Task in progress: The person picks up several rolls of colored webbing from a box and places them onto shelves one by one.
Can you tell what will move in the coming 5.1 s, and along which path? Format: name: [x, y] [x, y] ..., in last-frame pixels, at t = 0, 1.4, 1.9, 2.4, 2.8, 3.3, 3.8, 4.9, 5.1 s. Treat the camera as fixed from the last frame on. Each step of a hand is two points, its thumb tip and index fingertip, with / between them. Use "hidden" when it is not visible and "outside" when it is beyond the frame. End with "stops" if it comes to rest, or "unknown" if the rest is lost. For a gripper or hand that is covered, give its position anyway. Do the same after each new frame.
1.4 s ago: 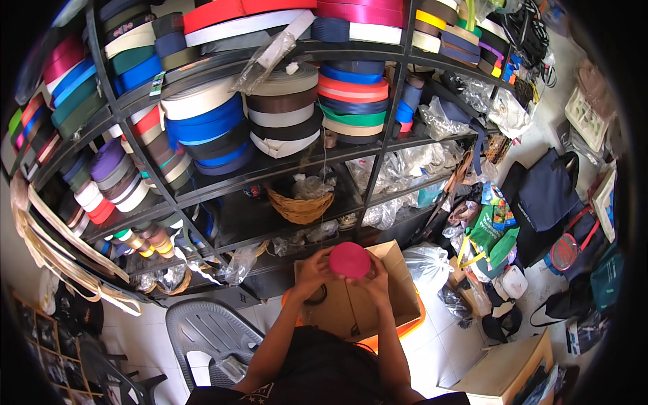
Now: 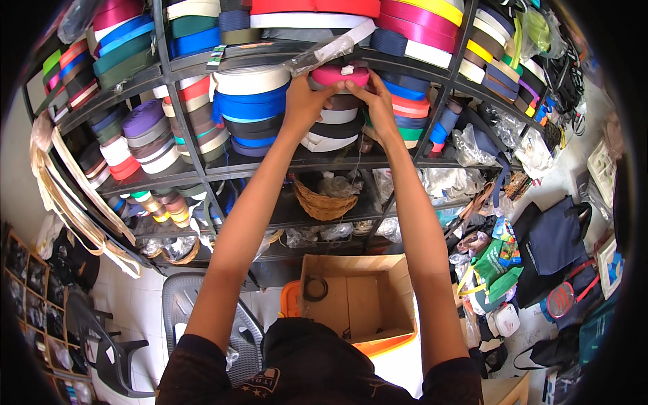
small tan webbing roll: [315, 289] [315, 289] [315, 289] [315, 289] [315, 289] [315, 289] [321, 297] [344, 301] [341, 302]
left hand: [345, 87]/[323, 72] [352, 222]/[349, 213] [321, 314]/[317, 313] [317, 308]/[313, 307] [308, 300]/[307, 303] [306, 303]/[302, 304] [316, 300]/[304, 298] [311, 304]/[295, 307] [310, 304]/[300, 307]
right hand: [349, 83]/[361, 69] [365, 200]/[374, 194] [329, 328]/[332, 326] [320, 309]/[326, 309] [317, 287]/[322, 282] [318, 295]/[326, 290] [324, 299]/[333, 297] [328, 299]/[334, 295] [320, 296]/[329, 290]

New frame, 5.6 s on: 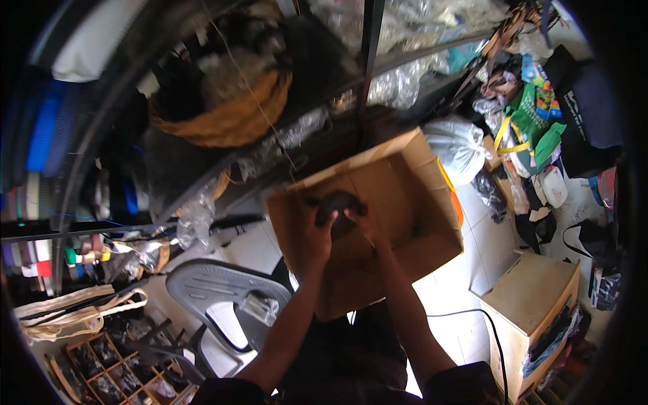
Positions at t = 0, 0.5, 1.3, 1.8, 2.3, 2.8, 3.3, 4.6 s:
large dark brown webbing roll: [338, 212] [357, 280] [362, 284] [369, 287] [357, 306] [362, 282] [364, 254] [341, 274]
left hand: [335, 215]/[317, 208] [349, 278]/[343, 252] [335, 261]/[338, 239] [346, 267]/[344, 243] [341, 275]/[343, 248] [315, 272]/[320, 244] [320, 257]/[330, 241] [290, 245]/[302, 226]
right hand: [344, 212]/[358, 201] [363, 285]/[371, 262] [372, 281]/[382, 259] [406, 248]/[406, 234] [359, 289]/[358, 248] [373, 252]/[391, 205] [385, 225]/[400, 199] [352, 253]/[359, 216]

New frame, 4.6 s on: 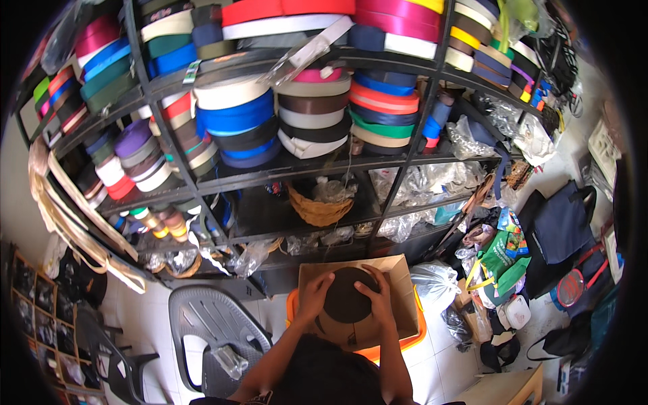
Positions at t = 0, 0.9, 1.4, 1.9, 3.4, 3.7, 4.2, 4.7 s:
large dark brown webbing roll: [349, 295] [294, 295] [227, 283] [119, 186] [127, 131] stops
left hand: [328, 274]/[331, 274] [267, 289]/[276, 284] [201, 293]/[199, 281] [142, 206]/[103, 185] [125, 138]/[113, 132] [113, 150]/[106, 146] [206, 245]/[216, 247] [324, 337]/[322, 334]
right hand: [359, 284]/[365, 271] [305, 270]/[300, 264] [242, 254]/[241, 251] [131, 186]/[135, 153] [137, 136]/[153, 112] [148, 157]/[150, 141] [250, 257]/[245, 254] [328, 346]/[334, 346]

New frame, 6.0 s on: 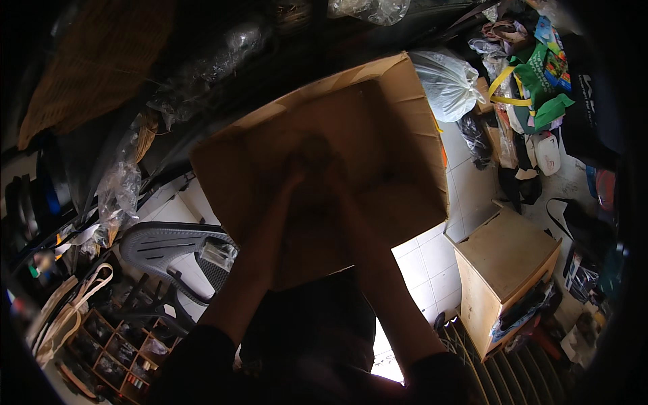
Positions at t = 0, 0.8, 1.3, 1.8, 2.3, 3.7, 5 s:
small tan webbing roll: [316, 153] [325, 152] [306, 201] [296, 198] [312, 219] [319, 198] [290, 214]
left hand: [310, 160]/[303, 144] [319, 152]/[304, 138] [299, 199]/[286, 179] [292, 193]/[282, 176] [298, 219]/[304, 195] [309, 187]/[312, 190] [269, 203]/[273, 199]
right hand: [321, 161]/[328, 157] [334, 151]/[341, 141] [320, 197]/[325, 176] [301, 197]/[305, 173] [318, 202]/[317, 181] [345, 168]/[340, 162] [287, 186]/[280, 183]

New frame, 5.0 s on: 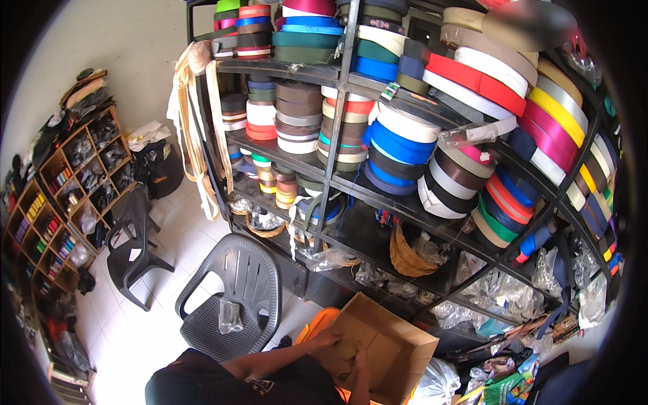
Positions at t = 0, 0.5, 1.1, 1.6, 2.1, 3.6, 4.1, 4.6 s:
small tan webbing roll: [346, 348] [346, 340] [351, 341] [344, 296] [294, 194] [237, 95] stops
left hand: [345, 337]/[341, 339] [346, 342]/[340, 328] [349, 348]/[345, 327] [344, 313]/[339, 285] [297, 218]/[284, 186] [246, 99]/[228, 90] [249, 110]/[227, 100] [309, 287]/[315, 280]
right hand: [357, 340]/[351, 338] [360, 336]/[352, 334] [361, 337]/[361, 333] [342, 304]/[357, 290] [291, 215]/[312, 185] [298, 263]/[299, 259] [296, 272]/[296, 270] [321, 291]/[320, 289]

